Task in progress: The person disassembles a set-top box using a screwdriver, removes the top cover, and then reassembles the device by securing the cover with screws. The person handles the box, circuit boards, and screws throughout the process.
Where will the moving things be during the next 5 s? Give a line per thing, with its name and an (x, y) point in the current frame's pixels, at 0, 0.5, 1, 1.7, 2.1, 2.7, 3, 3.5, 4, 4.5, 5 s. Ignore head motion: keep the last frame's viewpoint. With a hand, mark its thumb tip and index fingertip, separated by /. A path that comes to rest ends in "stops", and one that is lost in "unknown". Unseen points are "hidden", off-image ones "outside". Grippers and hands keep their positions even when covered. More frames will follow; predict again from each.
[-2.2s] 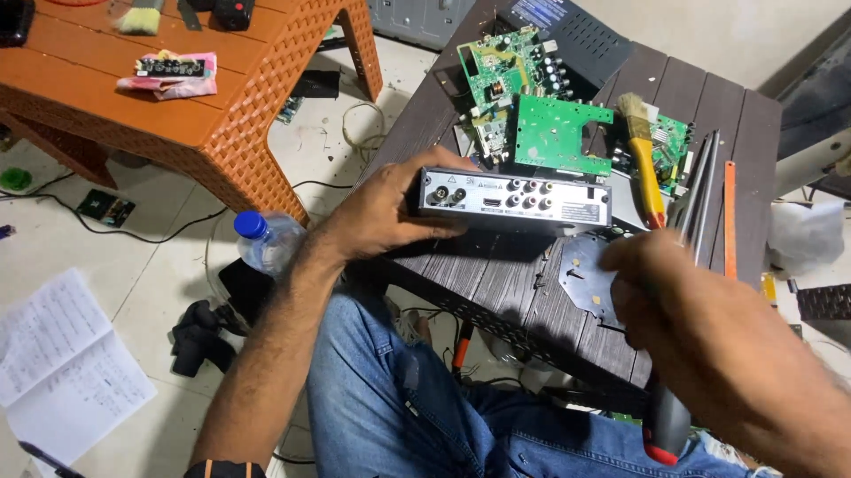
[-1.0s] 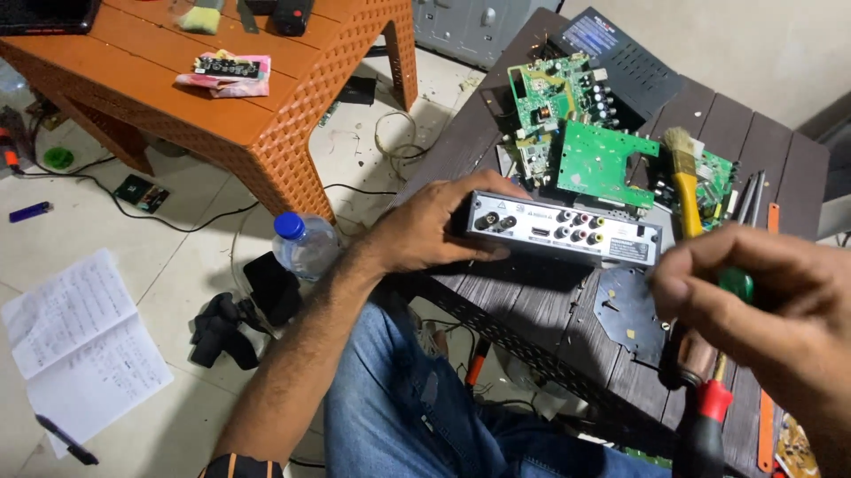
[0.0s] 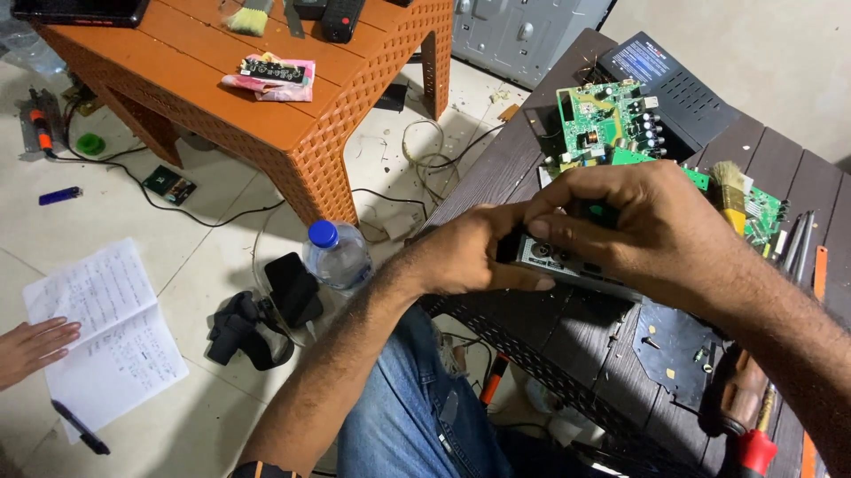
black and silver set-top box: (592, 270) (586, 273) (579, 273) (576, 276) (617, 273) (723, 312) (716, 292) (697, 287) stops
green-handled screwdriver: (601, 212) (590, 219) (572, 222) (572, 226) (831, 233) outside outside (794, 208) (779, 208) (776, 210) (783, 210)
left hand: (546, 289)/(563, 231) (550, 289)/(561, 238) (546, 287)/(544, 246) (547, 288)/(562, 234) (548, 292)/(565, 228) (663, 319)/(667, 259) (649, 304)/(678, 259) (644, 303)/(672, 251) stops
right hand: (542, 231)/(530, 223) (541, 230)/(545, 224) (533, 234)/(549, 228) (528, 235)/(545, 232) (739, 245)/(714, 185) outside outside (813, 194)/(827, 176) (791, 192)/(818, 182) (798, 187)/(818, 175) (807, 206)/(792, 182)

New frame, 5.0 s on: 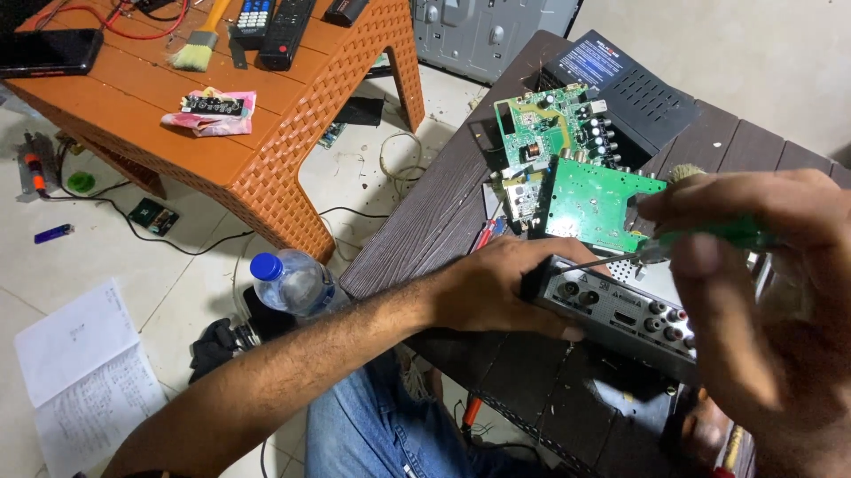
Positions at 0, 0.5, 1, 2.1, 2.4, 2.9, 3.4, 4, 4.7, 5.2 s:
black and silver set-top box: (624, 319) (605, 311) (601, 307) (601, 308) (596, 305) (605, 307) (613, 313) (597, 304) (610, 311) (607, 314)
green-handled screwdriver: (672, 244) (627, 235) (633, 246) (631, 245) (632, 234) (631, 236) (644, 245) (649, 238) (662, 247) (641, 250)
left hand: (572, 341)/(602, 279) (570, 340)/(599, 277) (572, 335)/(589, 281) (570, 336)/(594, 267) (572, 337)/(597, 243) (572, 341)/(599, 265) (573, 340)/(598, 266) (568, 337)/(593, 269) (570, 339)/(593, 271) (572, 341)/(588, 282)
right hand: (693, 242)/(682, 211) (624, 239)/(605, 172) (588, 234)/(599, 232) (585, 243)/(607, 229) (591, 215)/(633, 202) (623, 232)/(628, 185) (620, 229)/(584, 244) (643, 221)/(680, 227) (671, 246)/(692, 205) (637, 263)/(660, 160)

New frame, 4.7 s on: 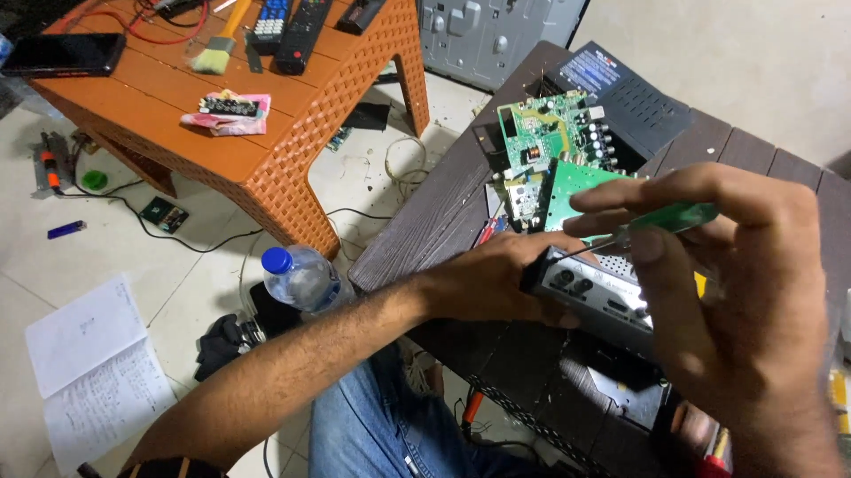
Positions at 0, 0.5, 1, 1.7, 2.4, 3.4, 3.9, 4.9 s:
green-handled screwdriver: (644, 228) (627, 234) (643, 231) (655, 228) (653, 237) (638, 240) (622, 236) (627, 232)
right hand: (652, 227)/(669, 191) (624, 248)/(642, 152) (654, 240)/(666, 186) (665, 237)/(685, 178) (639, 237)/(694, 197) (624, 243)/(684, 190) (641, 244)/(674, 170) (641, 237)/(667, 183)

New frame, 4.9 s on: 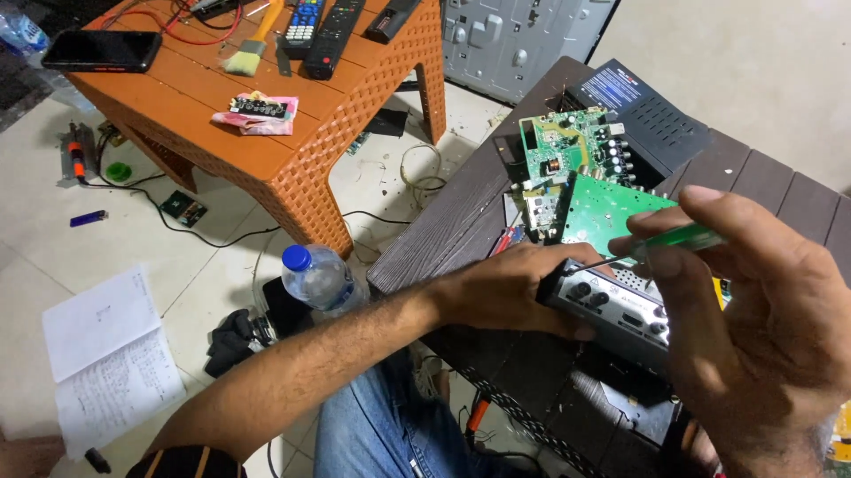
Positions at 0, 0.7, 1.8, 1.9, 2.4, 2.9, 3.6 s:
black and silver set-top box: (618, 313) (618, 316) (618, 311) (614, 312) (631, 312) (674, 343) (643, 339)
green-handled screwdriver: (654, 244) (662, 232) (656, 236) (650, 240) (697, 258) outside (760, 440)
left hand: (582, 340)/(604, 284) (585, 340)/(608, 286) (586, 341)/(610, 280) (587, 338)/(609, 284) (592, 333)/(597, 275) (661, 366)/(756, 255) (726, 244)/(677, 136)
right hand: (668, 250)/(697, 199) (666, 237)/(708, 180) (648, 242)/(688, 187) (639, 236)/(676, 192) (657, 254)/(677, 233) outside (673, 418)/(681, 403)

